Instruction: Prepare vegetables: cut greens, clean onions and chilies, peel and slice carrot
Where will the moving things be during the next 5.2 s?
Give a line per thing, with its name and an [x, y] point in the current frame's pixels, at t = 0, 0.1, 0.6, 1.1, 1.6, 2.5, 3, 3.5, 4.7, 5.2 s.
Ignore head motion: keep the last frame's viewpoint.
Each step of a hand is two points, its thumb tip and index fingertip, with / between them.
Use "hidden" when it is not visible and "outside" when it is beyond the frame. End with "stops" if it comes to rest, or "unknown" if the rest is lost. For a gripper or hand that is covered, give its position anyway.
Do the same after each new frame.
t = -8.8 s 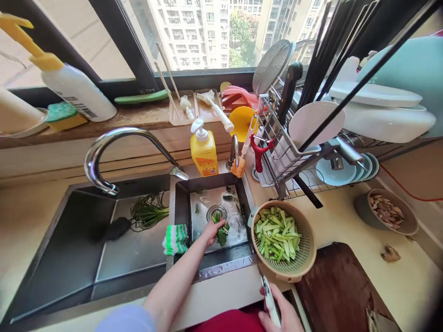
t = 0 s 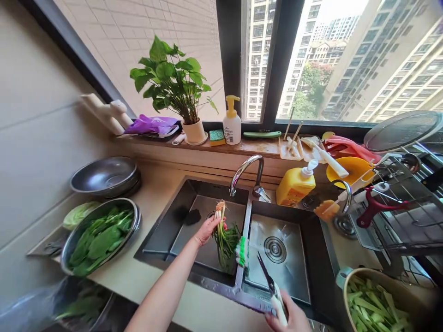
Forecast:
white-handled kitchen scissors: hidden [267, 278] [233, 261] [216, 272] [218, 275] [225, 273] [221, 274] [222, 273] [224, 273] [288, 327]
bunch of green onions: [224, 235] [224, 243] [206, 251] [200, 254] [198, 256] [202, 258] [201, 259] [199, 256] [197, 260] [204, 231]
left hand: [222, 219]/[225, 219] [223, 224]/[223, 222] [214, 242]/[213, 240] [210, 244]/[212, 242] [211, 246]/[214, 245] [212, 251]/[213, 250] [213, 255]/[213, 255] [214, 263]/[210, 262] [211, 251]/[210, 253] [195, 210]/[196, 212]

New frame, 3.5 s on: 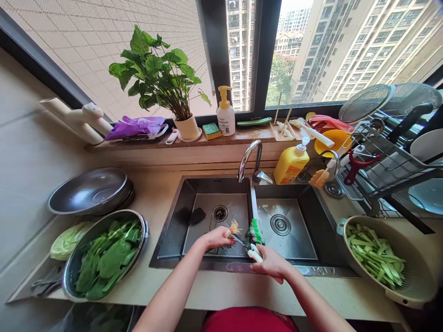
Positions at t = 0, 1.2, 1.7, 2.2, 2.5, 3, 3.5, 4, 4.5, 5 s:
white-handled kitchen scissors: [250, 249] [251, 249] [309, 278] [309, 271] stops
bunch of green onions: [221, 243] [220, 248] [218, 222] [219, 227] [223, 238] [226, 237] [226, 240] [218, 242] [230, 243] [226, 235]
left hand: [238, 244]/[233, 246] [232, 236]/[230, 239] [206, 205]/[207, 206] [212, 208]/[214, 213] [227, 228]/[226, 217] [231, 226]/[231, 222] [234, 228]/[233, 227] [232, 230]/[229, 228] [244, 237]/[243, 229] [229, 220]/[228, 221]
right hand: [253, 268]/[257, 260] [249, 263]/[256, 264] [311, 294]/[322, 280] [222, 235]/[222, 230] [226, 229]/[229, 232] [231, 224]/[237, 227] [235, 225]/[239, 226] [244, 222]/[247, 224] [240, 220]/[243, 214] [234, 228]/[239, 227]

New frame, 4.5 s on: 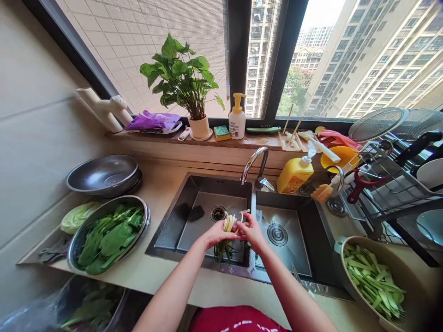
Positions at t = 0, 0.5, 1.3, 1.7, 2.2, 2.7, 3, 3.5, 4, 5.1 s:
bunch of green onions: [224, 242] [221, 234] [220, 244] [218, 243] [221, 236] [221, 232] [223, 234] [223, 235] [222, 237] [214, 234]
left hand: [239, 238]/[239, 231] [227, 220]/[225, 220] [233, 239]/[230, 239] [227, 236]/[225, 235] [224, 223]/[224, 220] [222, 218]/[223, 215] [225, 219]/[224, 214] [226, 214]/[224, 215] [230, 222]/[230, 223] [221, 220]/[220, 218]
right hand: [237, 221]/[241, 216] [231, 228]/[235, 228] [247, 215]/[251, 219] [242, 219]/[245, 219] [231, 218]/[232, 222] [235, 219]/[234, 216] [224, 226]/[227, 224] [228, 226]/[231, 229] [230, 224]/[230, 231] [241, 213]/[240, 215]

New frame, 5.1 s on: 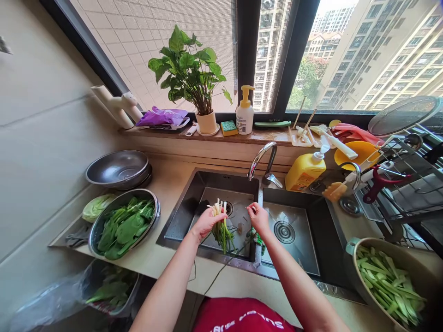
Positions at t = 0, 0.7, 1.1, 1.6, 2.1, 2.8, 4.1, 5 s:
white-handled kitchen scissors: [308, 282] [308, 282] [308, 282] [308, 282] [308, 282] [245, 256] [246, 244] [245, 245]
bunch of green onions: [221, 228] [213, 219] [231, 226] [221, 212] [207, 202] [207, 211] stops
left hand: [227, 215]/[226, 213] [214, 204]/[213, 200] [242, 215]/[242, 211] [220, 198]/[218, 198] [194, 191]/[192, 189] [192, 200]/[191, 198] [180, 206]/[180, 203] [179, 208]/[179, 206]
right hand: [248, 209]/[247, 211] [251, 202]/[246, 208] [236, 196]/[232, 206] [240, 217]/[240, 217] [320, 329]/[330, 312] [238, 264]/[236, 267] [236, 257]/[240, 260] [233, 259]/[237, 262]

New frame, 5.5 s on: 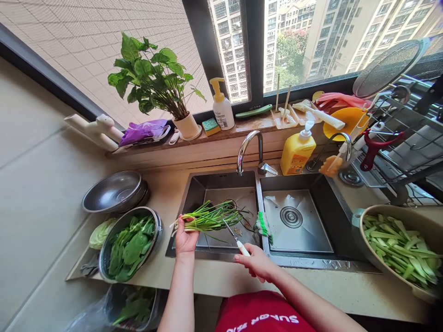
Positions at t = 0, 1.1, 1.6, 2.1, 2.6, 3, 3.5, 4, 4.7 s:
white-handled kitchen scissors: [240, 245] [239, 241] [239, 241] [241, 239] [244, 234] [250, 232] [248, 238] [241, 235] [251, 229]
bunch of green onions: [207, 219] [210, 219] [205, 221] [205, 226] [207, 230] [199, 236] [206, 237] [205, 242] [202, 240]
left hand: [181, 220]/[180, 216] [187, 220]/[185, 216] [179, 221]/[177, 219] [176, 225]/[176, 222] [177, 229]/[177, 226] [172, 236]/[172, 235] [186, 243]/[185, 244] [188, 249]/[187, 250] [180, 247]/[178, 248]
right hand: [236, 257]/[243, 257] [235, 251]/[241, 253] [235, 249]/[242, 250] [239, 252]/[243, 251] [241, 245]/[247, 244] [245, 241]/[250, 242] [249, 253]/[252, 251] [240, 247]/[244, 246] [244, 240]/[250, 241]

